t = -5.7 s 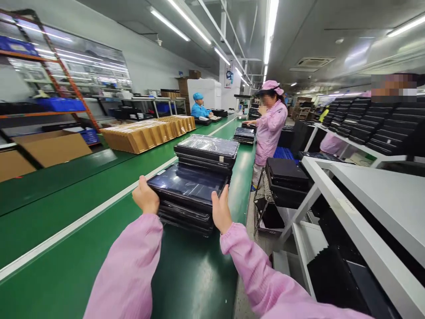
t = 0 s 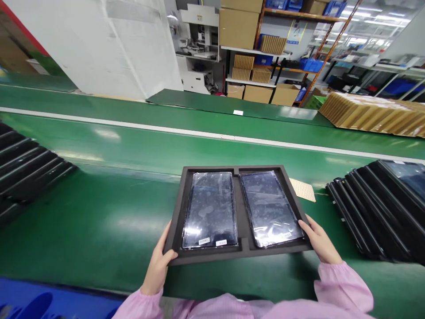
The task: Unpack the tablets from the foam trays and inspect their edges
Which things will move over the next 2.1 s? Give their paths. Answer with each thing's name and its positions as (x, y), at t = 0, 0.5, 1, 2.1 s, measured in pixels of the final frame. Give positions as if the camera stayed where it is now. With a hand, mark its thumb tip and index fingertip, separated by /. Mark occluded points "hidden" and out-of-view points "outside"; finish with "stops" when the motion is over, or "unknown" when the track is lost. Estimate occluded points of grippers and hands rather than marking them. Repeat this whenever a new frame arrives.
black foam tray: (240, 213) (235, 223) (231, 223) (229, 225)
black tablet: (211, 209) (205, 217) (204, 217) (200, 215)
black tablet: (270, 207) (267, 221) (263, 222) (262, 220)
clear protective film: (270, 207) (267, 221) (263, 222) (262, 220)
left hand: (174, 247)/(173, 218) (155, 254)/(162, 227) (167, 262)/(185, 246) (162, 246)/(167, 232)
right hand: (295, 216)/(290, 210) (291, 236)/(294, 239) (274, 215)/(284, 202) (221, 228)/(224, 210)

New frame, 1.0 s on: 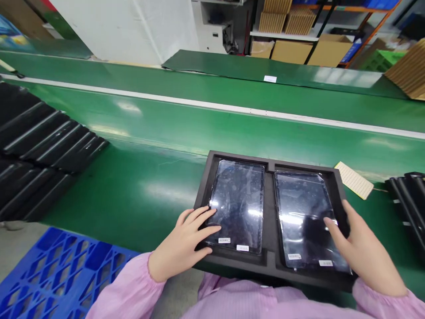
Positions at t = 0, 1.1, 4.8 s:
yellow sticker sheet: (354, 181) (354, 181) (349, 167)
left hand: (203, 243)/(220, 230) (198, 229)/(201, 215) unknown
right hand: (325, 214)/(333, 197) (261, 221)/(259, 199) (350, 164)/(357, 163)

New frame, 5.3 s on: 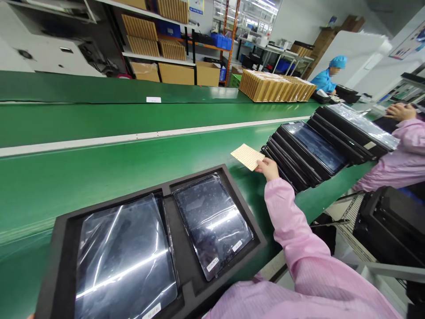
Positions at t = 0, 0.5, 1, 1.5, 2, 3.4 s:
yellow sticker sheet: (248, 157) (248, 185) stops
clear protective film: (213, 222) (213, 222) (213, 222) (213, 222) (213, 222) (203, 208)
right hand: (251, 160)/(253, 160) (259, 191)/(265, 187) (226, 246)/(214, 237) (244, 218)/(237, 203) (240, 222)/(237, 214) (256, 211)/(246, 200)

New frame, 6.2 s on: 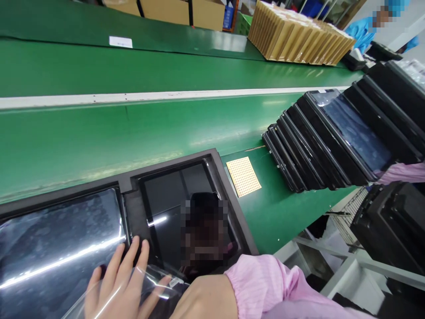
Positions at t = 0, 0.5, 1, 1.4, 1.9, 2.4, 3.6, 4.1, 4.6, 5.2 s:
black tablet: (60, 257) (60, 257) (60, 257) (60, 257) (60, 257) (60, 257) (60, 257) (60, 257) outside outside
black tablet: (189, 222) (189, 222) (189, 222) (189, 222) (189, 222) (189, 222) (189, 222) (189, 222) (187, 246) hidden
clear protective film: hidden (177, 235) (196, 215) (192, 217) (193, 220) (195, 219) (193, 218) (192, 219) (191, 234) (76, 306)
left hand: (157, 271)/(142, 242) (158, 268)/(151, 237) (91, 287)/(39, 279) (52, 312)/(23, 282) (156, 238)/(157, 203) (151, 237)/(166, 202) (172, 204)/(171, 180) (76, 265)/(30, 247) outside outside/(19, 267)

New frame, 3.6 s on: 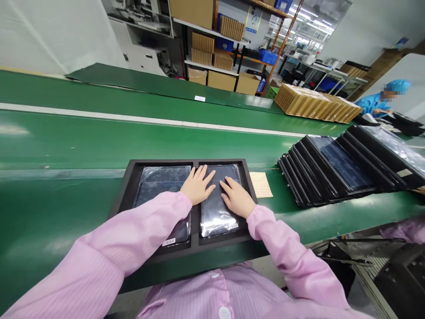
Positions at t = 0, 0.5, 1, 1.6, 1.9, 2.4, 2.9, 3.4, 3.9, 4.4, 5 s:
black tablet: (163, 197) (163, 197) (156, 208) (157, 189) (186, 186) (208, 182) (221, 195) (230, 187) (232, 184) (234, 181) (232, 177)
black tablet: (222, 199) (222, 199) (225, 200) (200, 183) (193, 183) (215, 190) (212, 199) (221, 188) (223, 184) (226, 181) (223, 177)
clear protective film: (222, 199) (221, 200) (225, 200) (202, 182) (194, 183) (216, 189) hidden hidden hidden hidden hidden
left hand: (213, 185)/(214, 172) (167, 196)/(148, 183) (152, 189)/(150, 187) (152, 167)/(171, 175) (187, 183)/(182, 177) (201, 193)/(191, 186) (191, 134)/(208, 155) (225, 121)/(226, 152) (226, 119)/(223, 151) (229, 119)/(225, 151) (223, 118)/(222, 148)
right hand: (222, 193)/(217, 182) (226, 193)/(232, 178) (238, 188)/(238, 178) (221, 174)/(230, 167) (218, 170)/(233, 164) (229, 182)/(235, 181) (203, 218)/(225, 186) (197, 237)/(233, 178) (237, 221)/(235, 179) (218, 220)/(237, 176) (209, 216)/(230, 168)

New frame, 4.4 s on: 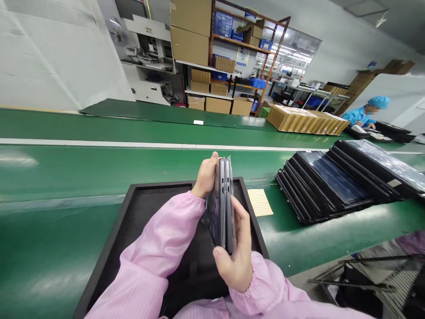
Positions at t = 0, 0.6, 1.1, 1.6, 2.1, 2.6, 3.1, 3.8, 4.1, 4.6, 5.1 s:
black tablet: (228, 204) (226, 200) (226, 196) (239, 203) (232, 210) (235, 212) (233, 216) (237, 210) (236, 215) (235, 224) (218, 209)
black tablet: (219, 205) (217, 200) (217, 198) (228, 203) (221, 211) (224, 212) (223, 215) (226, 211) (226, 215) (224, 224) (210, 213)
left hand: (221, 147)/(220, 174) (216, 146)/(217, 170) (213, 144)/(216, 169) (222, 148)/(218, 173) (224, 150)/(223, 178) (226, 152)/(217, 177) (228, 152)/(219, 179) (224, 152)/(225, 177) (225, 154)/(227, 178) (210, 165)/(223, 178) (197, 148)/(205, 165)
right hand: (214, 244)/(230, 198) (206, 241)/(224, 191) (207, 236)/(224, 188) (225, 241)/(240, 196) (223, 252)/(233, 207) (226, 245)/(237, 206) (231, 236)/(235, 206) (227, 235)/(235, 201) (226, 239)/(235, 204) (219, 256)/(224, 205) (210, 261)/(212, 216)

